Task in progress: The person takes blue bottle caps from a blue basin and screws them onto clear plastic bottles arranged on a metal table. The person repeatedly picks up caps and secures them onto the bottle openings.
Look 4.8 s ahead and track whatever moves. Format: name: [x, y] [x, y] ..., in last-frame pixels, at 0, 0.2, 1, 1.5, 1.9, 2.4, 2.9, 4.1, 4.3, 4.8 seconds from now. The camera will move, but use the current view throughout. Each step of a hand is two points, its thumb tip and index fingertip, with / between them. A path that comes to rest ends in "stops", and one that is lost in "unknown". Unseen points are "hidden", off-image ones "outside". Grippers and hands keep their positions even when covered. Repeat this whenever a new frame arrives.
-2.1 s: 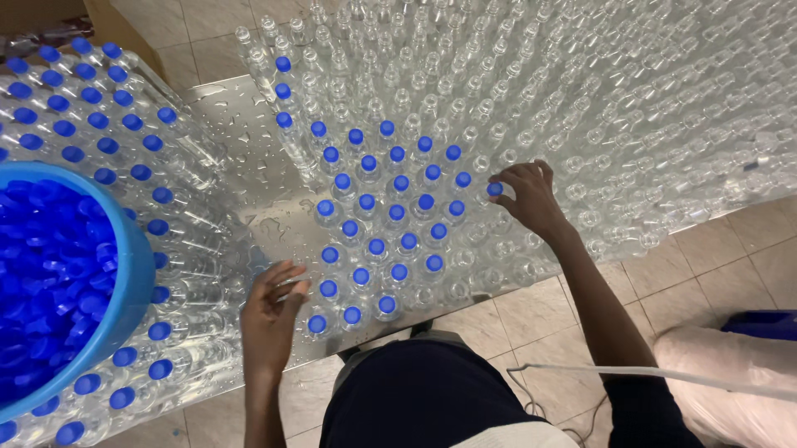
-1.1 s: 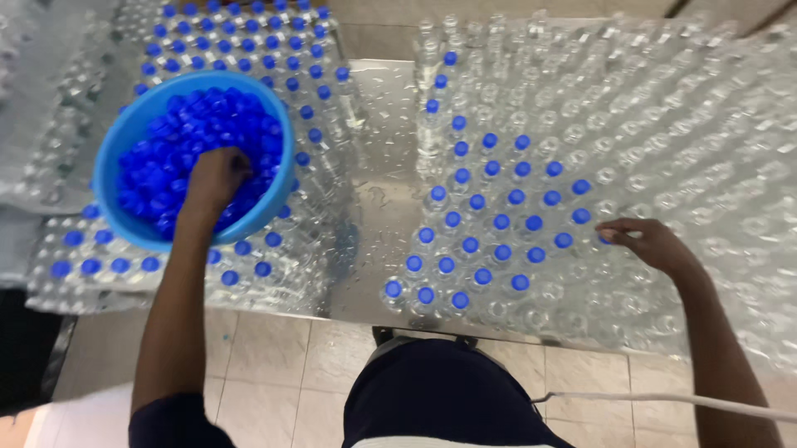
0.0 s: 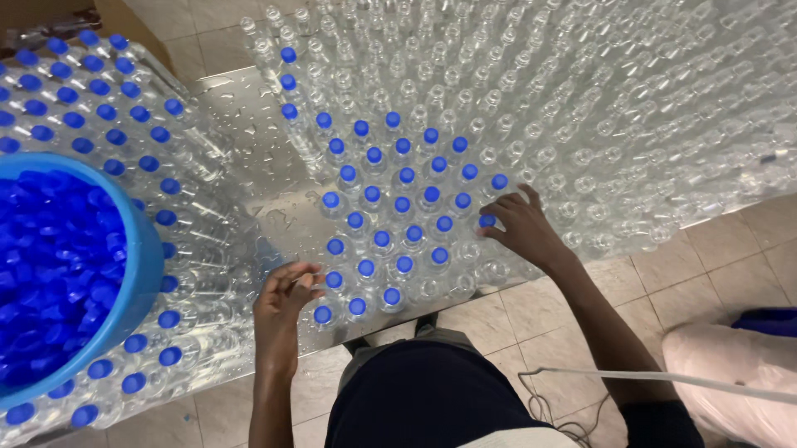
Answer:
blue bottle cap: hidden hidden hidden [301, 247] [477, 242] [509, 206] [507, 210] [508, 204] stops
blue bottle cap: hidden hidden hidden hidden hidden hidden hidden [444, 267] [470, 241] [464, 246]
left hand: [310, 279]/[307, 266] [240, 300]/[237, 288] [63, 297]/[63, 265] [294, 262]/[300, 255] [445, 279]/[447, 255] [317, 295]/[317, 275] [36, 287]/[27, 272] [438, 266]/[433, 260] [395, 266]/[392, 252] [84, 310]/[83, 303]
right hand: [478, 236]/[482, 220] [482, 225]/[479, 220] [476, 227]/[472, 222] [450, 272]/[450, 244] [470, 254]/[471, 231] [507, 208]/[501, 201] [507, 212]/[499, 208] [438, 282]/[438, 251] [461, 257]/[462, 234] [461, 247]/[455, 241]

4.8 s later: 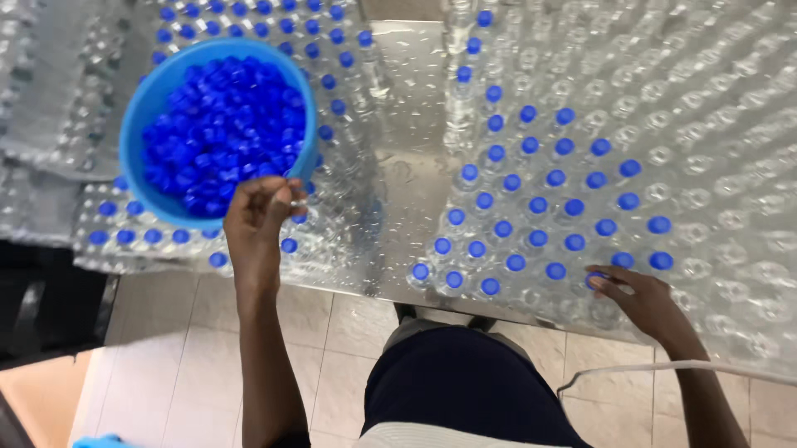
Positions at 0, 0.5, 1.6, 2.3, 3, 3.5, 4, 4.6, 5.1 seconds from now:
handful of blue bottle caps: hidden hidden [222, 107] [502, 261] [524, 270] [417, 286] [422, 298] [486, 319] [544, 343]
blue bottle cap: hidden hidden hidden hidden [607, 273] [544, 302] [533, 296] stops
blue bottle cap: hidden hidden hidden hidden [536, 236] [423, 251] [443, 267] [509, 287] [581, 315]
left hand: [287, 188]/[284, 182] [273, 146]/[266, 101] [235, 97]/[218, 86] [510, 236]/[502, 232] [532, 246]/[534, 228] [415, 262]/[420, 240] [429, 275]/[441, 257] [500, 299]/[509, 281] [561, 321]/[569, 302]
right hand: [594, 281]/[587, 272] [589, 281]/[587, 277] [593, 289]/[600, 278] [532, 253]/[538, 227] [604, 279]/[607, 259] [546, 305]/[546, 293] [539, 291]/[532, 288] [542, 308]/[549, 287] [588, 328]/[599, 308]

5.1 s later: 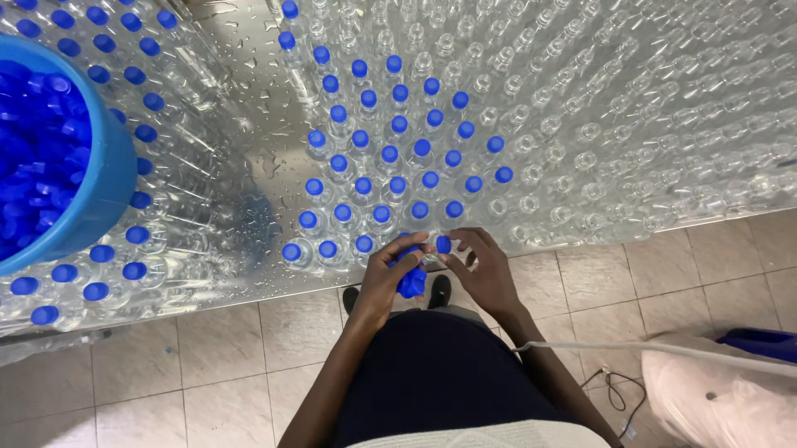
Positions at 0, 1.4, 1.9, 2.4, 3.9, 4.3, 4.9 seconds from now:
handful of blue bottle caps: [411, 279] [412, 283] [440, 295] [458, 287] [493, 286] [488, 296] [476, 278]
blue bottle cap: hidden [423, 259] [489, 238] [484, 232] stops
blue bottle cap: hidden hidden hidden hidden [524, 210] [506, 208] [499, 205]
left hand: [418, 253]/[424, 235] [417, 249]/[428, 235] [452, 257]/[462, 242] [472, 255]/[473, 233] [489, 241]/[501, 234] [472, 254]/[486, 244] [468, 232]/[486, 234]
right hand: [442, 252]/[448, 231] [447, 247]/[451, 227] [482, 247]/[491, 232] [482, 229]/[483, 225] [515, 224]/[523, 201] [500, 224]/[500, 200] [500, 211]/[493, 202]

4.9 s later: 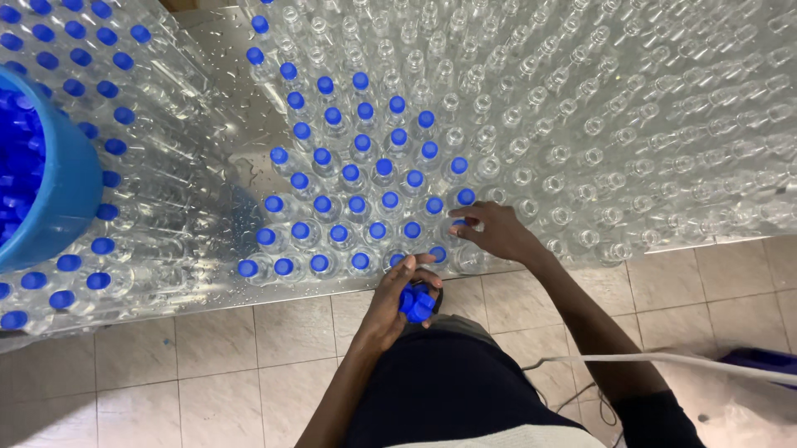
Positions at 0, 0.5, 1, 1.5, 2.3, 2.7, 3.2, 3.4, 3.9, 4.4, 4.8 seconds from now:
handful of blue bottle caps: [417, 302] [414, 290] [472, 283] [498, 309] [442, 300] [452, 298] [482, 297] [479, 298] [465, 302] [477, 298] [474, 296]
blue bottle cap: hidden hidden hidden [527, 257] [474, 259] stops
blue bottle cap: hidden hidden hidden hidden hidden hidden hidden [505, 241] [490, 221] [483, 218] [495, 228]
left hand: [411, 256]/[433, 257] [410, 252]/[428, 254] [469, 257]/[481, 255] [492, 287]/[500, 275] [429, 274]/[457, 274] [458, 276]/[466, 266] [490, 271]/[497, 255] [489, 271]/[498, 258] [457, 268]/[479, 274] [474, 278]/[490, 269] [461, 264]/[492, 268]
right hand: [456, 231]/[451, 222] [452, 232]/[449, 219] [495, 285]/[479, 260] [533, 275]/[523, 250] [478, 256]/[473, 247] [479, 255]/[472, 246] [496, 293]/[488, 265] [506, 260]/[502, 234] [492, 233]/[488, 218] [486, 221]/[484, 215] [498, 250]/[492, 234]

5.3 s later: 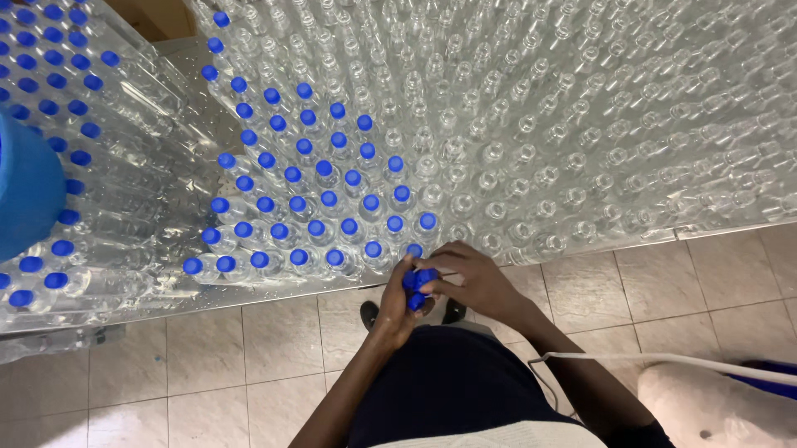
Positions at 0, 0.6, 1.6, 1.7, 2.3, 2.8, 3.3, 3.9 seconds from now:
handful of blue bottle caps: [418, 287] [398, 289] [423, 294] [422, 294] [396, 307] [406, 305] [433, 304] [414, 305]
blue bottle cap: [427, 276] [466, 200] stops
blue bottle cap: hidden hidden [415, 272] [417, 259] [432, 196] stops
blue bottle cap: hidden hidden hidden hidden hidden hidden [439, 290] [454, 237]
left hand: [408, 254]/[426, 267] [393, 257]/[410, 268] [395, 253]/[439, 258] [392, 250]/[436, 250] [396, 278]/[404, 261] [404, 275]/[417, 257] [433, 269]/[434, 245] [425, 284]/[433, 272]
right hand: [424, 287]/[421, 267] [456, 209]/[459, 197] [412, 288]/[403, 265] [418, 268]/[411, 246] [427, 192]/[429, 188] [426, 188]/[426, 188] [442, 294]/[435, 272] [453, 247]/[456, 229]

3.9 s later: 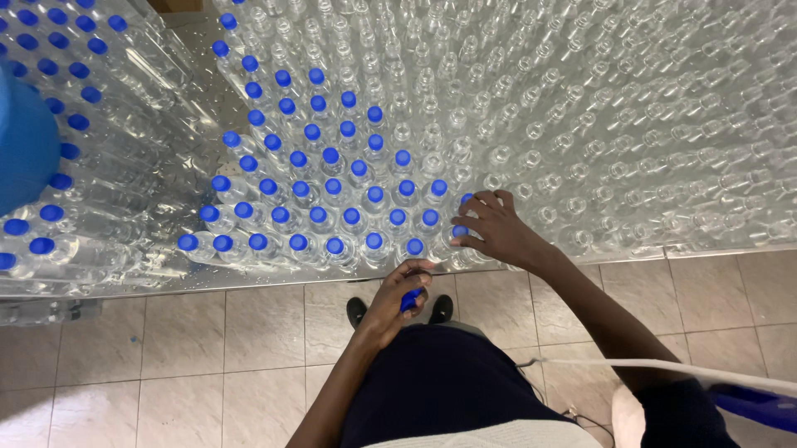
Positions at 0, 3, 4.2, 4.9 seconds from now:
handful of blue bottle caps: [411, 299] hidden [394, 282] [364, 281]
blue bottle cap: hidden hidden [426, 196] [402, 198]
right hand: [453, 244]/[457, 226] [730, 233]/[727, 203] [429, 197]/[428, 190] [397, 207]/[389, 199]

